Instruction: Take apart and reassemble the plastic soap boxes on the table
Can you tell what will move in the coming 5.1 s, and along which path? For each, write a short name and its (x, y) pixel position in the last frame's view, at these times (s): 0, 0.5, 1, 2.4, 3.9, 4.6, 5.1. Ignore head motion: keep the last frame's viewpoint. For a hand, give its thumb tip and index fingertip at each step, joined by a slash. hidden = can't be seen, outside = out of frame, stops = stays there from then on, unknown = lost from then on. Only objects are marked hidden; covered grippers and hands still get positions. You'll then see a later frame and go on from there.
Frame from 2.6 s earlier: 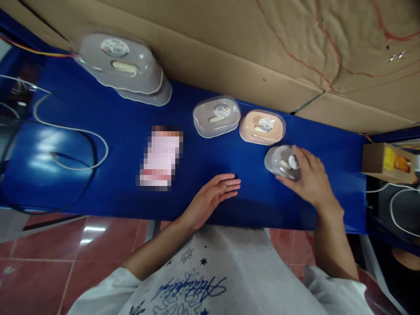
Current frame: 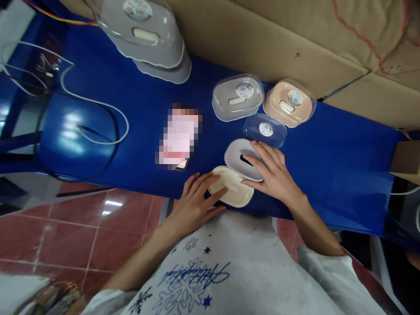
clear soap box lid with sticker: (265, 130) (265, 130) (265, 130) (265, 130) (239, 156) (262, 180) (253, 165)
grey slotted soap box shell: (245, 159) (255, 154) (255, 154) (237, 173) (236, 162) (255, 173) (252, 162)
cream soap box tray: (232, 186) (240, 184) (218, 190) (237, 172) (238, 160) hidden hidden
left hand: (222, 207)/(229, 190) (224, 198)/(234, 184) (193, 174)/(221, 169) (211, 149)/(238, 151) (214, 141)/(236, 141) (253, 203)/(254, 161) (240, 172)/(234, 151)
right hand: (243, 182)/(241, 156) (243, 201)/(237, 180) (227, 214)/(220, 209) (249, 193)/(237, 187) (255, 178)/(253, 163) (277, 187)/(268, 140) (261, 190)/(274, 140)

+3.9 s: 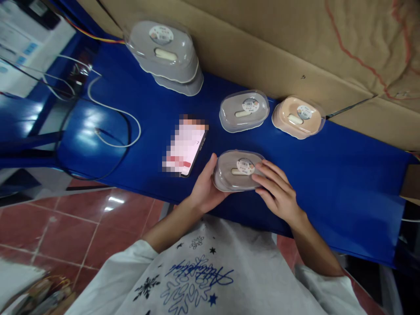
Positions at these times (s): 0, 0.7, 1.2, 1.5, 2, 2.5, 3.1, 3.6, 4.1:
clear soap box lid with sticker: (240, 169) (262, 196) (254, 179) (256, 178) (304, 165) (312, 161) stops
grey slotted soap box shell: (238, 174) (256, 187) (253, 176) (255, 179) (302, 167) (309, 164) stops
cream soap box tray: (240, 172) hidden hidden hidden (301, 166) (306, 163) stops
clear soap box lid with sticker: (245, 109) (245, 109) (245, 109) (245, 109) (245, 109) (252, 158) (258, 135) (251, 129) (251, 129)
grey slotted soap box shell: (243, 114) (243, 114) (243, 114) (243, 114) (243, 114) (250, 163) (244, 179) (244, 162) (247, 156)
cream soap box tray: (242, 114) (242, 114) (242, 114) (242, 114) (244, 138) (247, 163) (243, 177) (238, 189) (236, 196)
left hand: (218, 153)/(239, 153) (251, 219)/(255, 176) (241, 185)/(236, 162) (241, 172)/(237, 156) (245, 138)/(253, 98) (246, 172)/(255, 136) (250, 152)/(262, 121) (228, 208)/(238, 206) (207, 194)/(211, 183)
right hand: (256, 191)/(254, 178) (276, 204)/(270, 155) (260, 205)/(276, 155) (260, 197)/(269, 166) (298, 184)/(324, 159) (266, 197)/(289, 175) (255, 198)/(248, 190) (257, 179)/(249, 171) (233, 222)/(226, 215)

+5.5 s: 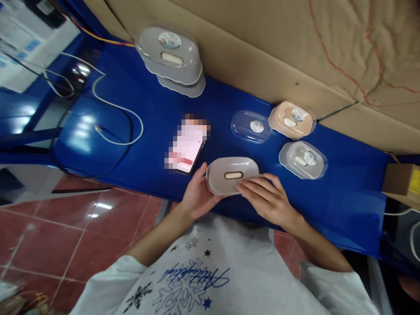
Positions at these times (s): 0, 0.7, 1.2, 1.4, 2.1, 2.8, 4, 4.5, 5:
clear soap box lid with sticker: (304, 158) (304, 158) (304, 158) (304, 158) (304, 158) (304, 158) (282, 157) (287, 152) (287, 152)
grey slotted soap box shell: (303, 161) (303, 161) (303, 161) (303, 161) (303, 161) (303, 161) (236, 191) (242, 185) (255, 184)
cream soap box tray: (300, 161) (300, 161) (300, 161) (300, 161) (300, 161) (300, 161) (236, 190) (245, 188) (236, 192)
clear soap box lid with sticker: (251, 126) (247, 140) (237, 174) (238, 175) (244, 178) (245, 131) (250, 128) stops
grey slotted soap box shell: (232, 176) (228, 177) (234, 176) (235, 177) (242, 178) (243, 134) (248, 131) stops
cream soap box tray: (233, 175) (228, 177) (236, 175) (237, 175) (243, 177) (244, 134) (248, 130) stops
left hand: (208, 162)/(229, 166) (212, 170)/(221, 166) (213, 157)/(235, 163) (217, 160)/(235, 162) (230, 158)/(245, 165) (223, 167)/(232, 159) (221, 171)/(236, 172) (222, 170)/(239, 170) (227, 172)/(240, 174)
right hand: (247, 193)/(234, 187) (244, 153)/(246, 134) (244, 196)/(241, 169) (242, 195)/(239, 171) (244, 198)/(242, 180) (241, 150)/(243, 127) (276, 170)/(283, 150) (239, 213)/(241, 178) (252, 206)/(257, 176)

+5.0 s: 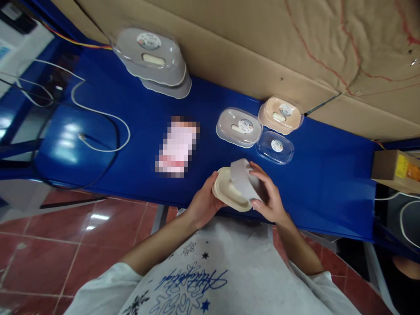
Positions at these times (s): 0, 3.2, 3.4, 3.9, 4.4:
grey slotted soap box shell: (248, 181) (263, 169) stops
cream soap box tray: (230, 191) (234, 190) (241, 193) (244, 197) (243, 197)
right hand: (246, 203)/(249, 173) (234, 210)/(231, 201) (243, 209)/(244, 199) (260, 223)/(253, 223) (242, 213)/(239, 207)

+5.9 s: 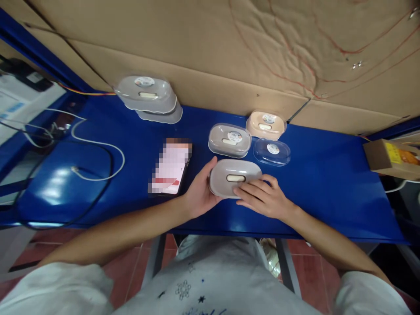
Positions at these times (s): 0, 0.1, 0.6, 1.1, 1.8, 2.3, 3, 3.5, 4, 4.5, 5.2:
clear soap box lid with sticker: (272, 151) (272, 151) (269, 156) (240, 181) (239, 189) (242, 188) (276, 152) stops
grey slotted soap box shell: (235, 179) (234, 178) (233, 181) (236, 185) (238, 185) (240, 187) (275, 156) stops
cream soap box tray: (235, 179) (234, 178) (233, 180) (238, 184) (238, 185) (242, 186) (274, 155) stops
left hand: (219, 158)/(235, 165) (218, 159)/(233, 165) (216, 161)/(229, 166) (224, 162)/(241, 172) (238, 191)/(240, 172) (237, 183)/(242, 171) (237, 186)/(247, 188) (231, 209)/(238, 167) (238, 262)/(250, 239) (243, 202)/(255, 216) (242, 178)/(253, 186)
right hand: (243, 198)/(230, 193) (243, 202)/(233, 189) (266, 166)/(269, 146) (244, 206)/(239, 179) (245, 204)/(239, 189) (249, 204)/(243, 179) (275, 170)/(277, 144) (252, 196)/(263, 187) (242, 251)/(242, 249) (218, 214)/(226, 205) (264, 177)/(266, 173)

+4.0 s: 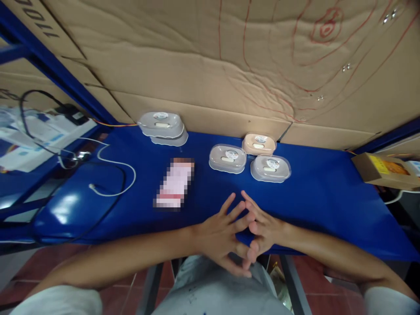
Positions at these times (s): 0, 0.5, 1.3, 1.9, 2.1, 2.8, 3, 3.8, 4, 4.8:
left hand: (238, 281)/(250, 253) (240, 211)/(253, 226) (236, 184)/(247, 193) (244, 149)/(249, 148) (248, 139)/(255, 133) (250, 120)/(256, 108) (256, 112)/(265, 97) (268, 65)/(289, 31) (270, 64)/(287, 30) (258, 87)/(271, 62)
right hand: (243, 271)/(240, 257) (218, 229)/(225, 216) (256, 185)/(257, 180) (234, 123)/(235, 118) (236, 112)/(236, 107) (232, 111)/(225, 102) (239, 99)/(228, 86) (250, 48)/(256, 31) (250, 49)/(263, 42) (234, 82)/(240, 63)

